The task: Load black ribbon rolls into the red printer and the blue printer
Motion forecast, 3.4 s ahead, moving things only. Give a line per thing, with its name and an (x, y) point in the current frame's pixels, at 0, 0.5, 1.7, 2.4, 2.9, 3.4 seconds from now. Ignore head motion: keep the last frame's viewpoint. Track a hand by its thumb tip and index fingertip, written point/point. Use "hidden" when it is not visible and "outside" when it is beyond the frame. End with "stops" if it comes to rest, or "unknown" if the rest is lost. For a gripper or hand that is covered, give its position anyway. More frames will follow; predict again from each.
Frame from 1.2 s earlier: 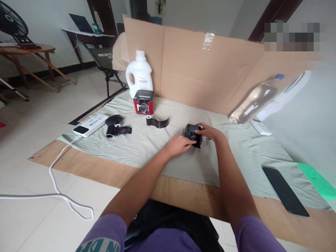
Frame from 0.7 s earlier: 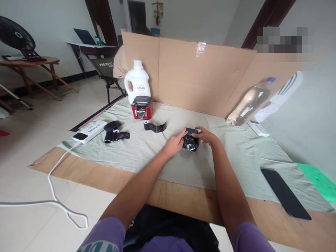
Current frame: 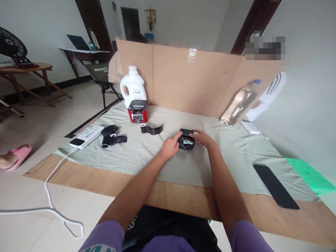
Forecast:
left hand: (177, 143)/(182, 132) (177, 143)/(182, 133) (180, 137)/(179, 129) (185, 135)/(186, 129) (184, 133)/(182, 129) (182, 152)/(183, 128)
right hand: (188, 135)/(191, 132) (191, 137)/(190, 132) (191, 136)/(192, 132) (190, 137)/(189, 132) (194, 136)/(192, 133) (187, 151)/(192, 130)

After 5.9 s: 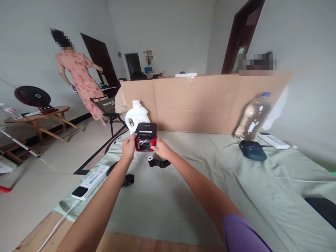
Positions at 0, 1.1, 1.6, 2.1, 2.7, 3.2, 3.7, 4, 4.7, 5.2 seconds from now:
red printer with black lid: (145, 137) (203, 168) (203, 169) (203, 168) (200, 169) (197, 170) (193, 168) (194, 167) (189, 169) (188, 168)
black ribbon roll: hidden hidden hidden hidden (201, 171) (199, 162) (163, 167) (137, 170) (137, 168) (139, 164)
black ribbon roll: (128, 181) (128, 181) (128, 181) (128, 181) (128, 181) (128, 181) (128, 181) (128, 181) (128, 181) (110, 190)
right hand: (152, 147)/(153, 137) (209, 181)/(211, 162) unknown

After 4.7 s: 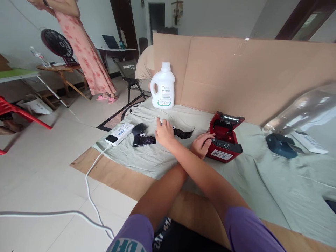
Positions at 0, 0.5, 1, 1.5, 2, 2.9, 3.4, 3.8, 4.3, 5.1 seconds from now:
red printer with black lid: (224, 141) (224, 140) (231, 140) (239, 142) (236, 140) (239, 138) (237, 139) (236, 139) (229, 141) (229, 140)
black ribbon roll: (142, 140) (136, 144) (202, 138) (224, 147) (223, 142) (225, 143) (230, 142) hidden hidden hidden
right hand: (158, 130)/(158, 118) (136, 146)/(134, 143) (202, 129)/(201, 138) (217, 131)/(226, 138) (228, 135)/(226, 137) (225, 136)/(224, 138) (246, 119)/(241, 120) (239, 141)/(241, 129) (237, 141)/(238, 131) (239, 141)/(236, 131)

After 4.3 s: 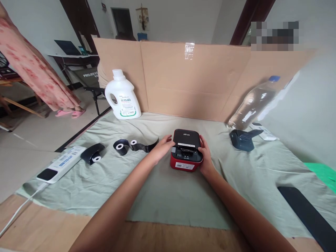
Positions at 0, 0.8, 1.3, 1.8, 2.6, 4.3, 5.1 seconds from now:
red printer with black lid: (186, 150) (186, 150) (186, 149) (186, 150) (186, 150) (128, 121) (131, 120)
left hand: (174, 142)/(173, 135) (175, 143)/(175, 137) (175, 144)/(175, 138) (176, 142)/(176, 137) (176, 145)/(178, 138) (122, 115)/(127, 117) (132, 118)/(130, 113)
right hand: (198, 147)/(200, 135) (199, 147)/(198, 135) (199, 147)/(200, 135) (201, 147)/(200, 136) (199, 148)/(200, 136) (130, 129)/(134, 121) (135, 102)/(141, 98)

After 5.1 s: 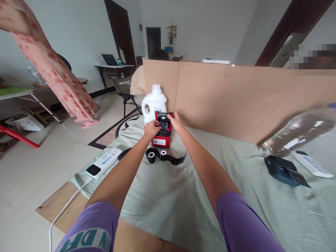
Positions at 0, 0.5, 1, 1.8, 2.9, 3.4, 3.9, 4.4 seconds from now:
dark blue portable printer: (282, 171) (282, 171) (282, 171) (282, 171) (283, 170) (269, 169) (219, 172) (219, 181)
left hand: (162, 128)/(161, 124) (157, 125)/(156, 119) (156, 127)/(156, 124) (155, 129)/(157, 126) (213, 198)/(218, 189) (226, 244)/(233, 220) outside outside
right hand: (168, 114)/(171, 111) (170, 129)/(173, 124) (169, 130)/(168, 128) (169, 130)/(169, 132) (274, 174)/(295, 178) (257, 174)/(279, 173) (214, 181)/(229, 176) (210, 195)/(225, 183)

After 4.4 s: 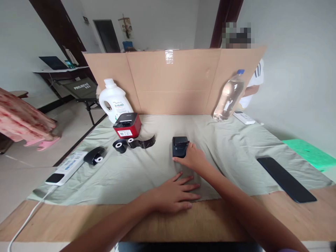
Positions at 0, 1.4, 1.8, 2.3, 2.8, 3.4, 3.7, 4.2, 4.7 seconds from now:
left hand: (191, 207)/(200, 200) (168, 151)/(174, 146) (168, 151)/(174, 146) (168, 152)/(174, 146) (167, 151)/(172, 146) (169, 148)/(171, 142) (169, 147)/(172, 140) (171, 140)/(174, 137) (178, 144)/(181, 141)
right hand: (173, 159)/(185, 147) (180, 160)/(186, 139) (185, 155)/(186, 141) (185, 155)/(188, 140) (185, 154)/(187, 139) (183, 153)/(188, 139) stops

